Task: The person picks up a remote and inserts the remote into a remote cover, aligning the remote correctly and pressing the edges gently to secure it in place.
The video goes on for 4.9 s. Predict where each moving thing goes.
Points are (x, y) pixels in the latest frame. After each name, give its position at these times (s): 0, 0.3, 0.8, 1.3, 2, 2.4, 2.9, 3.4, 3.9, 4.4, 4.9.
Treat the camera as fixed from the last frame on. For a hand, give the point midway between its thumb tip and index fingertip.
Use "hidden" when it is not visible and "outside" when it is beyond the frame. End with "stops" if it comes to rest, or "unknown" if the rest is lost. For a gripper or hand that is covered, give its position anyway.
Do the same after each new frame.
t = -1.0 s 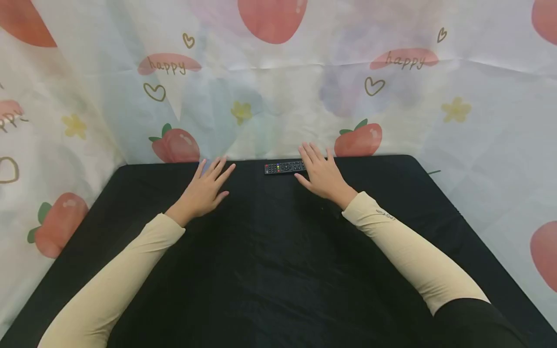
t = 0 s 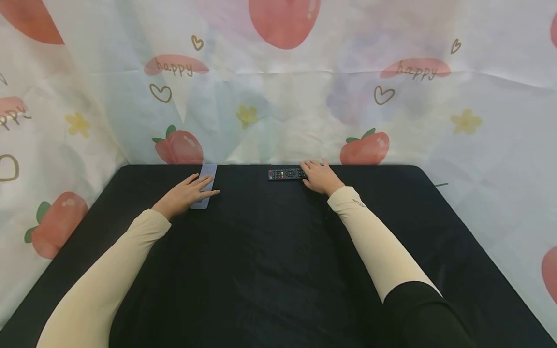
black remote control: (291, 174) (290, 174) (295, 178) (296, 181) (296, 181) (297, 184) (299, 191) (300, 191) (300, 187) (302, 186) (296, 193)
translucent pale blue remote cover: (205, 185) (206, 185) (215, 192) (216, 195) (221, 203) (224, 207) (224, 208) (227, 207) (227, 206) (234, 207) (241, 208)
left hand: (216, 194) (214, 197) (228, 202) (225, 195) (231, 202) (235, 205) (233, 207) (235, 207) (235, 206) (241, 208) (248, 209)
right hand: (311, 172) (312, 173) (319, 175) (314, 178) (315, 180) (315, 184) (316, 191) (317, 191) (319, 188) (320, 189) (314, 194)

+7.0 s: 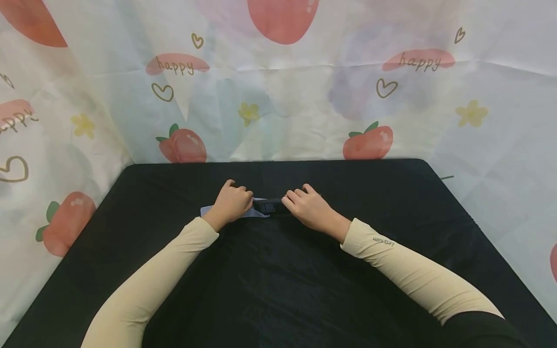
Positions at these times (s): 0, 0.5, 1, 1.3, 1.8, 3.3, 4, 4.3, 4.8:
black remote control: (278, 205) (280, 205) (284, 205) (285, 204) (287, 202) (291, 203) (289, 205) (293, 199) (289, 209)
translucent pale blue remote cover: (247, 212) (248, 209) (237, 203) (239, 203) (237, 198) (236, 204) (239, 206) (242, 197) (238, 210)
left hand: (260, 200) (263, 198) (269, 201) (268, 207) (269, 200) (277, 204) (282, 205) (274, 197) (268, 203)

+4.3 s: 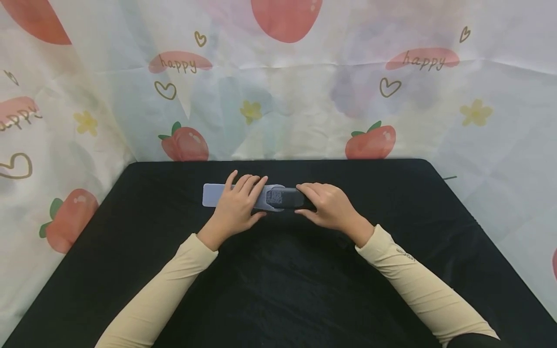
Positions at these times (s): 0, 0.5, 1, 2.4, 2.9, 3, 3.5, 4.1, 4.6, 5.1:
translucent pale blue remote cover: (244, 196) (240, 209) (241, 204) (242, 197) (244, 200) (245, 200) (242, 192) (245, 197) (256, 199) (258, 201)
left hand: (276, 196) (270, 202) (270, 200) (262, 194) (269, 197) (269, 195) (265, 188) (272, 195) stops
right hand: (306, 200) (303, 208) (304, 207) (310, 207) (310, 209) (309, 208) (306, 209) (304, 212) (313, 202) (315, 201)

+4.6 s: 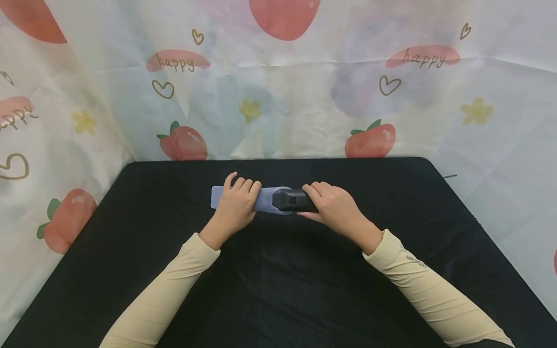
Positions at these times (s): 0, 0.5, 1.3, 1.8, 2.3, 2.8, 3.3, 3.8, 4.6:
black remote control: (300, 200) (302, 198) (298, 199) (296, 201) (287, 185) (287, 186) (286, 189) (294, 203) (298, 207)
translucent pale blue remote cover: (255, 199) (256, 200) (259, 201) (257, 193) (262, 165) (264, 170) (264, 176) (256, 184) (255, 187)
left hand: (267, 194) (267, 195) (272, 196) (270, 190) (281, 191) (279, 194) (284, 200) (294, 195) (300, 196)

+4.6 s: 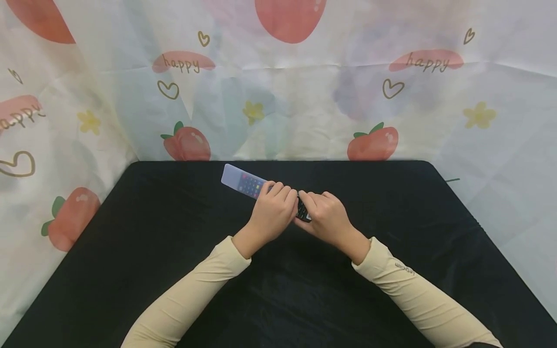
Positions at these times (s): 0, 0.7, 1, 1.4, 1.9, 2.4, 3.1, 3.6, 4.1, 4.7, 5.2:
black remote control: (301, 208) (291, 177) (288, 180) (287, 180) (286, 184) (291, 196) (291, 203) (302, 214) (302, 207) (286, 180) (288, 180)
translucent pale blue remote cover: (259, 188) (276, 166) (273, 167) (273, 168) (273, 175) (268, 182) (256, 187) (259, 188) (264, 181) (274, 171) (277, 170)
left hand: (304, 197) (290, 197) (283, 191) (285, 194) (290, 202) (303, 197) (294, 190) (306, 199) (303, 199) (284, 193) (291, 197)
right hand: (305, 205) (318, 193) (310, 197) (311, 200) (312, 202) (311, 205) (308, 208) (308, 213) (309, 206) (313, 201) (313, 199)

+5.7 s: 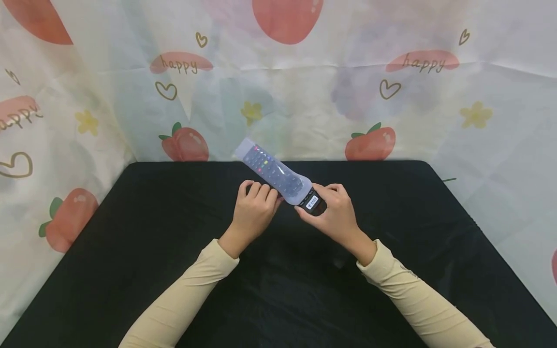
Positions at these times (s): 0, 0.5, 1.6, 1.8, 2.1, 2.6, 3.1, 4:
black remote control: (285, 181) (289, 195) (298, 198) (298, 199) (298, 194) (295, 192) stops
translucent pale blue remote cover: (273, 171) (273, 188) (270, 191) (270, 192) (271, 182) (268, 173) (272, 165) (272, 174)
left hand: (284, 193) (281, 183) (288, 191) (288, 192) (287, 189) (289, 193) (297, 200) (301, 205)
right hand: (312, 197) (319, 204) (321, 196) (324, 200) (325, 199) (321, 198) (322, 196) (316, 199)

